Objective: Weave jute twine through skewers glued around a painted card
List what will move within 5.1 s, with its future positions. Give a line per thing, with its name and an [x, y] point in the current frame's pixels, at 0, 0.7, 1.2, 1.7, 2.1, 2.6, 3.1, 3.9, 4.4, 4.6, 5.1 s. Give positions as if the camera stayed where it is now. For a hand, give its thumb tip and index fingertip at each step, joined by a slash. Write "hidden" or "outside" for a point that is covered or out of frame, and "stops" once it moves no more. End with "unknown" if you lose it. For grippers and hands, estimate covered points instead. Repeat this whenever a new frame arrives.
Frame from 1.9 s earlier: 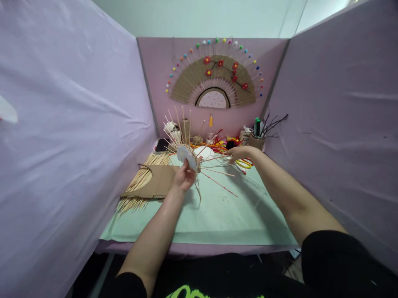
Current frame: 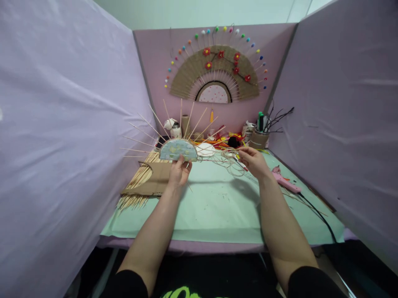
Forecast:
painted semicircular card with skewers: [178, 150] [178, 151] [191, 153] [198, 158] [203, 162] [205, 164] [197, 158] [186, 154] [191, 156] [191, 156] [184, 154]
loose jute twine strand: [229, 159] [226, 158] [213, 170] [218, 161] [221, 161] [221, 161] [216, 161] [216, 165] [218, 163] [218, 162] [223, 163]
left hand: [183, 154]/[180, 152] [183, 154]/[180, 152] [191, 157]/[192, 157] [197, 159]/[203, 157] [201, 163]/[206, 160] [202, 164]/[208, 161] [198, 164]/[200, 158] [193, 158]/[193, 151] [198, 161]/[197, 155] [198, 162]/[198, 157] [192, 159]/[190, 153]
right hand: [239, 152]/[238, 150] [231, 159]/[233, 161] [201, 189]/[201, 191] [217, 162]/[217, 162] [215, 165]/[216, 164] [214, 162]/[214, 163] [209, 165]/[207, 166] [199, 175]/[199, 179] [206, 167]/[208, 168] [206, 167]/[209, 168] [233, 169]/[230, 170]

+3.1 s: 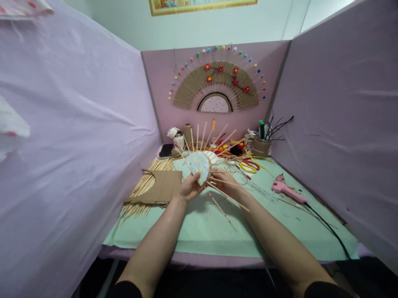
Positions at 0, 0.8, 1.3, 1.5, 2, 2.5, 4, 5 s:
painted semicircular card with skewers: [199, 166] [189, 162] [194, 164] [194, 164] [187, 162] [191, 164] [209, 172] [205, 172]
loose jute twine strand: [218, 170] [218, 174] [220, 171] [220, 171] [225, 171] [233, 168] [228, 169] [228, 168]
left hand: [201, 173]/[203, 166] [195, 166]/[196, 160] [200, 170]/[199, 163] [200, 170]/[200, 165] [195, 167]/[193, 162] [199, 169]/[197, 163] [211, 181]/[215, 176] [208, 181]/[215, 177]
right hand: [211, 174]/[210, 174] [201, 184]/[202, 188] [208, 175]/[211, 177] [208, 176]/[211, 176] [235, 178]/[232, 178] [247, 162]/[249, 162] [228, 164]/[230, 167] [236, 160]/[237, 163]

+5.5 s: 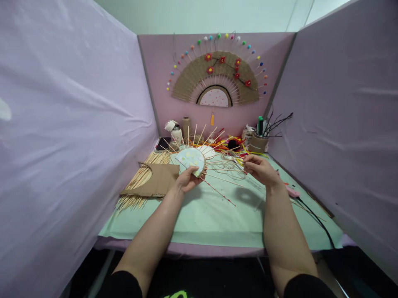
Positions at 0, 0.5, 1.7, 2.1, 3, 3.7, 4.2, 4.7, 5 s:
painted semicircular card with skewers: [192, 161] [197, 162] [206, 168] [202, 165] [201, 166] [209, 176] [205, 178] [208, 181] [198, 173]
left hand: [199, 168]/[202, 164] [202, 172]/[207, 167] [204, 180]/[216, 172] [204, 176]/[212, 170] [200, 177]/[209, 171] [204, 173]/[217, 172] [202, 175]/[217, 171] [203, 178]/[219, 174] [196, 169]/[210, 165]
right hand: [245, 163]/[245, 162] [240, 160]/[239, 158] [233, 156]/[234, 158] [232, 157]/[233, 159] [236, 157]/[236, 158] [236, 155]/[235, 158] [230, 158]/[230, 160] [232, 156]/[231, 159] [236, 156]/[236, 157]

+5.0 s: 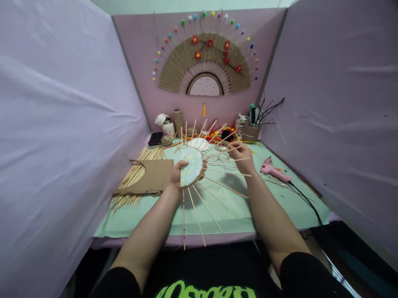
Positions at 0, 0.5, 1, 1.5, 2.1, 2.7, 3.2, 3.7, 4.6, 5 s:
painted semicircular card with skewers: [191, 166] [190, 165] [193, 171] [203, 179] [201, 178] [201, 177] [199, 176] [199, 176] [195, 171] [204, 181]
loose jute twine strand: [220, 154] [227, 154] [220, 156] [222, 156] [220, 157] [221, 157] [221, 157] [224, 156] [229, 154] [215, 157]
left hand: [189, 163]/[203, 157] [188, 163]/[200, 157] [190, 168]/[209, 163] [200, 173]/[221, 176] [195, 165]/[218, 168] [194, 165]/[217, 165] [193, 164]/[214, 163] [191, 162]/[213, 160] [192, 160]/[210, 158] [203, 170]/[222, 173]
right hand: [229, 146]/[229, 147] [243, 142]/[245, 141] [224, 149]/[224, 150] [224, 147]/[224, 149] [222, 149]/[222, 151] [223, 149]/[224, 151] [224, 148]/[225, 151] [231, 144]/[230, 146] [247, 139]/[246, 139] [216, 152]/[217, 147]

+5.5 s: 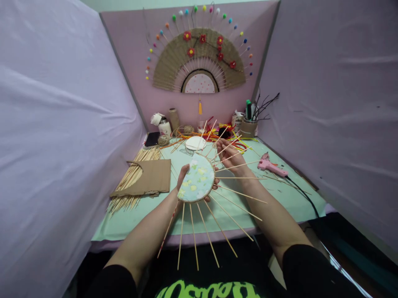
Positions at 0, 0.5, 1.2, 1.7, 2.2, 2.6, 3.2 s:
painted semicircular card with skewers: [198, 179] [196, 177] [200, 183] [199, 182] [202, 185] [203, 186] [204, 187]
loose jute twine strand: [214, 152] [224, 149] [203, 153] [206, 153] [204, 156] [204, 155] [217, 153]
left hand: [190, 163]/[213, 167] [189, 162]/[212, 166] [197, 169]/[220, 176] [194, 170]/[215, 169] [195, 172]/[212, 169] [198, 173]/[215, 170] [200, 173]/[218, 174]
right hand: [221, 145]/[223, 140] [243, 135]/[243, 133] [204, 157]/[204, 144] [207, 154]/[208, 144] [203, 159]/[201, 149] [206, 156]/[206, 146] [230, 135]/[232, 133]

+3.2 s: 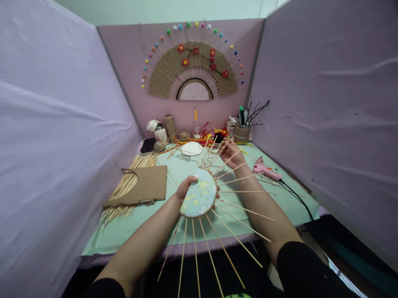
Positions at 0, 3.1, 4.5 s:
loose jute twine strand: [213, 158] [195, 164] [208, 154]
left hand: [196, 179]/[213, 180] [195, 169]/[203, 164] [199, 172]/[199, 163]
right hand: [224, 141]/[227, 139] [177, 158]/[179, 158] [217, 132]/[218, 135]

